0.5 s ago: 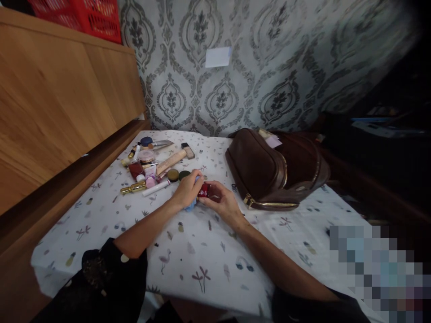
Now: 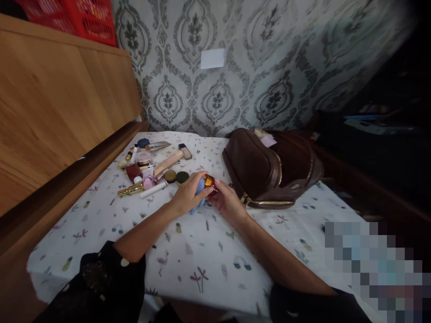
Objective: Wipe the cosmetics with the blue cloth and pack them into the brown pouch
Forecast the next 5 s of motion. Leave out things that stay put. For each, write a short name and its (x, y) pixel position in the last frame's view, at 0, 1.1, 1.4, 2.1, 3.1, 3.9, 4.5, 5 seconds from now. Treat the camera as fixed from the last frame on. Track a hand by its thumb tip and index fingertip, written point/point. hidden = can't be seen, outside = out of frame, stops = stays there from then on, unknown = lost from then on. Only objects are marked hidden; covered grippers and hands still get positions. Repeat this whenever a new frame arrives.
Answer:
blue cloth: (200, 190) (188, 196) (190, 198) (199, 180) (196, 182) (197, 194) (200, 186) (216, 186)
red jar with gold lid: (210, 187) (202, 193) (203, 190) (210, 182) (209, 180) (209, 180) (214, 186) (239, 172)
left hand: (210, 187)/(209, 175) (197, 168)/(192, 185) (196, 169)/(195, 187) (214, 189)/(207, 175) (210, 193)/(205, 181) (207, 173)/(207, 189) (210, 178)/(201, 185) (222, 161)/(222, 171)
right hand: (213, 179)/(209, 185) (205, 195)/(200, 181) (209, 188)/(198, 180) (213, 182)/(208, 179) (214, 184)/(212, 174) (212, 188)/(208, 175) (206, 193)/(210, 179) (247, 174)/(240, 166)

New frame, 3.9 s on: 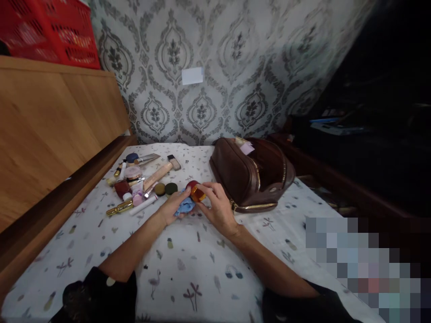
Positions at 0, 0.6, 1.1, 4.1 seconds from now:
blue cloth: (185, 206) (186, 198) (201, 197) (250, 186)
red jar with gold lid: (195, 191) (201, 196) (219, 183) hidden
left hand: (192, 185)/(195, 200) (195, 189)/(188, 197) (204, 173)/(207, 181) (249, 196)/(266, 191)
right hand: (199, 199)/(194, 186) (194, 204)/(196, 190) (224, 184)/(220, 176) (252, 183)/(246, 177)

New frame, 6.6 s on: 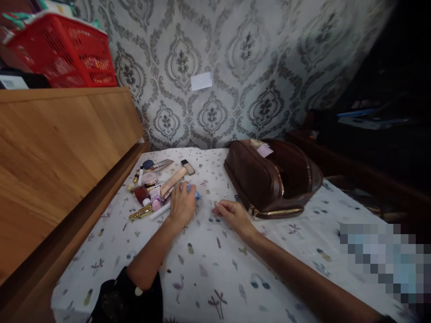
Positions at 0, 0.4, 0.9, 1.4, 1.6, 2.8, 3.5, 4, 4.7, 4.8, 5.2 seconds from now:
blue cloth: (193, 191) (201, 197) (194, 194) (172, 190) (172, 185) (195, 197) (195, 202) (198, 201) (195, 196) (199, 197) (212, 210)
green jar with dark lid: hidden hidden (201, 203) (200, 200) (200, 200) (207, 203) (215, 202) (218, 203) (213, 206) (213, 207) (219, 212)
small gold and black jar: (179, 193) (179, 193) (179, 193) (179, 193) (179, 193) hidden hidden (204, 202) (199, 199) (198, 199) (195, 197)
left hand: (192, 196)/(194, 189) (200, 203)/(207, 197) (189, 193)/(197, 186) (170, 191)/(171, 186) (174, 192)/(177, 187) (196, 201)/(199, 189) (201, 197)/(198, 189) (199, 201)/(205, 192) (197, 197)/(200, 188) (204, 199)/(206, 188) (215, 210)/(216, 201)
right hand: (214, 202)/(216, 215) (212, 208)/(215, 218) (211, 212)/(209, 215) (213, 213)/(210, 216) (214, 213)/(210, 212) (213, 213)/(211, 199) (215, 207)/(216, 196) (215, 207)/(214, 193) (213, 216)/(214, 202) (213, 217)/(215, 206) (215, 217)/(214, 207)

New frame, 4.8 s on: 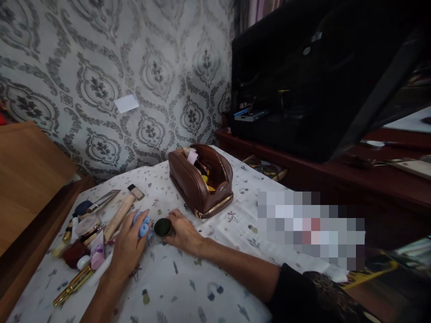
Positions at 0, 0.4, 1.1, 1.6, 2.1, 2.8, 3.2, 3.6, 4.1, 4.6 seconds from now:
blue cloth: (143, 225) (160, 232) (159, 234) (160, 238) (158, 237) (157, 239) (154, 240) (157, 240) (157, 240) (157, 244)
left hand: (148, 225)/(149, 212) (163, 232)/(163, 221) (163, 232)/(160, 224) (162, 241)/(160, 220) (163, 239)/(160, 222) (159, 237)/(155, 232) (163, 245)/(154, 231) (168, 247)/(157, 230) (162, 246)/(156, 237) (155, 248)/(155, 239)

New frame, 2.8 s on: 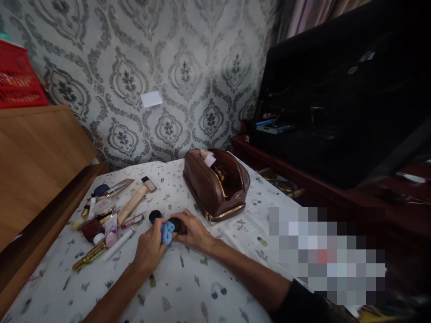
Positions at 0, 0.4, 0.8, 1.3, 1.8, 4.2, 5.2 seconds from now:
blue cloth: (167, 232) (165, 232) (167, 233) (167, 233) (166, 237) (117, 240) (149, 237)
gold cosmetic tube: (90, 257) (90, 257) (90, 257) (90, 257) (90, 257) hidden (167, 241)
left hand: (169, 231)/(166, 225) (173, 238)/(166, 224) (177, 242)/(167, 224) (171, 239)/(166, 230) (164, 240)/(165, 232) (125, 236)/(125, 229) (159, 229)/(154, 236)
right hand: (173, 238)/(170, 218) (173, 236)/(168, 219) (168, 237)/(174, 226) (168, 234)/(169, 222) (169, 234)/(173, 220) (175, 232)/(171, 220) (169, 248)/(161, 231)

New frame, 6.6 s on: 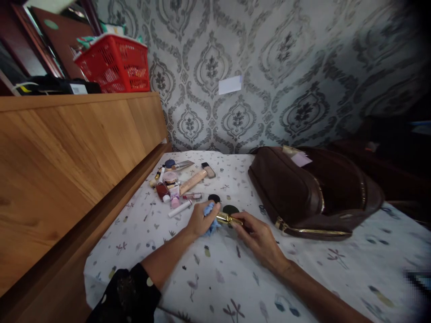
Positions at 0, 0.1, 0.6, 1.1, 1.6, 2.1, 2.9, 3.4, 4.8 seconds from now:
blue cloth: (211, 218) (212, 217) (213, 218) (215, 222) (220, 224) (214, 221) (212, 222) (213, 220) (227, 212)
gold cosmetic tube: (229, 219) (229, 218) (230, 219) (231, 221) (237, 218) (232, 218) (232, 219) (232, 217) (245, 212)
left hand: (220, 203)/(211, 216) (221, 204)/(212, 217) (223, 204)/(216, 215) (224, 204)/(218, 216) (226, 205)/(224, 214) (222, 200)/(220, 213) (224, 204)/(219, 214) (225, 203)/(221, 211) (241, 207)/(240, 212)
right hand: (233, 222)/(230, 221) (233, 221)/(231, 221) (232, 221)/(230, 214) (235, 227)/(234, 223) (238, 217)/(240, 225) (237, 216)/(235, 213) (233, 220)/(233, 215) (240, 217)/(236, 216) (250, 208)/(242, 203)

